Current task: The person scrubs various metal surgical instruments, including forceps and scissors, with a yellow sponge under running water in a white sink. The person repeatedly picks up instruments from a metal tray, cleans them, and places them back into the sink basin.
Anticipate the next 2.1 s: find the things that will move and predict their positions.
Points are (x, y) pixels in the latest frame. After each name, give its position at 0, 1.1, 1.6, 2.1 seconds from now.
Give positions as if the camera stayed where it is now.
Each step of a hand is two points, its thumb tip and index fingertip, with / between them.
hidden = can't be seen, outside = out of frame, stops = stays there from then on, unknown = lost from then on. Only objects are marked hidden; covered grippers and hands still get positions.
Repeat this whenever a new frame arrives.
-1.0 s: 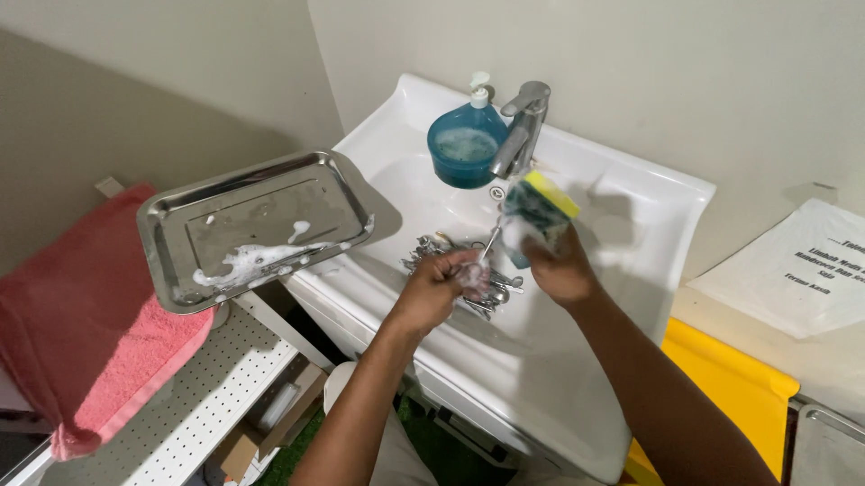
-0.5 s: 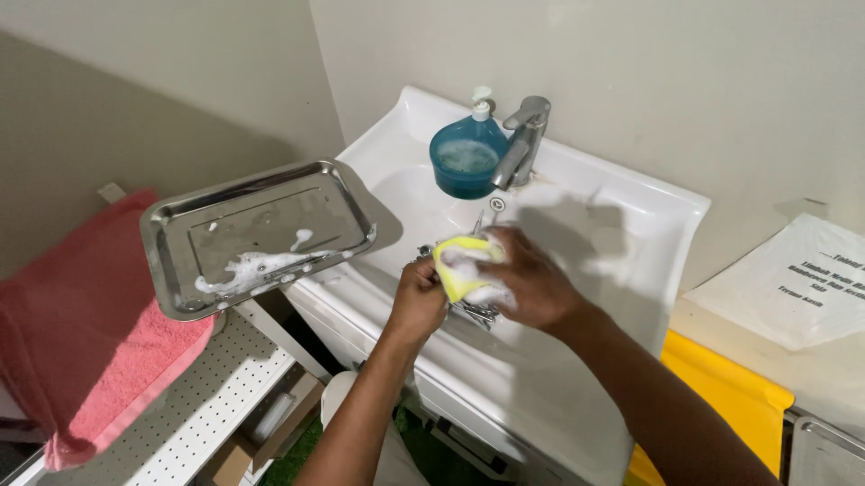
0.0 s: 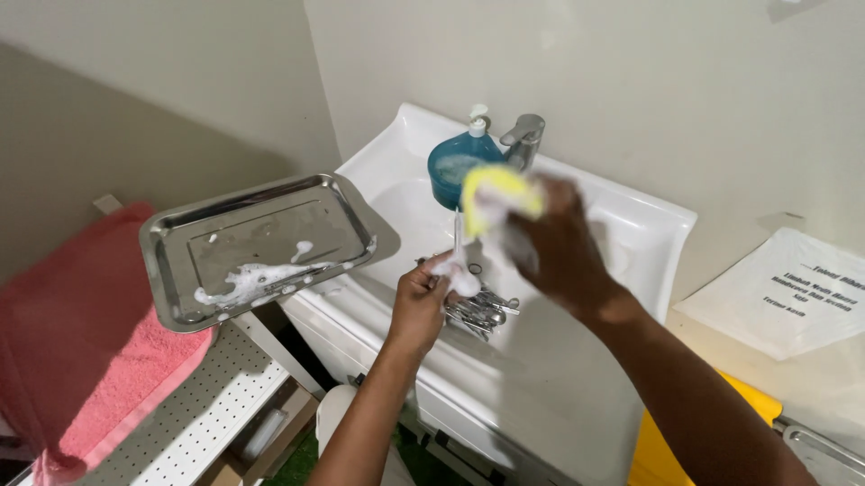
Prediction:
yellow and green sponge: (499, 200) (514, 206) (538, 190) (503, 192)
slim soapy metal instrument: (458, 247) (472, 248) (485, 250) (463, 249)
right hand: (496, 244)/(476, 223) (530, 224)/(548, 186) (570, 184)/(536, 176) (517, 233)/(494, 211)

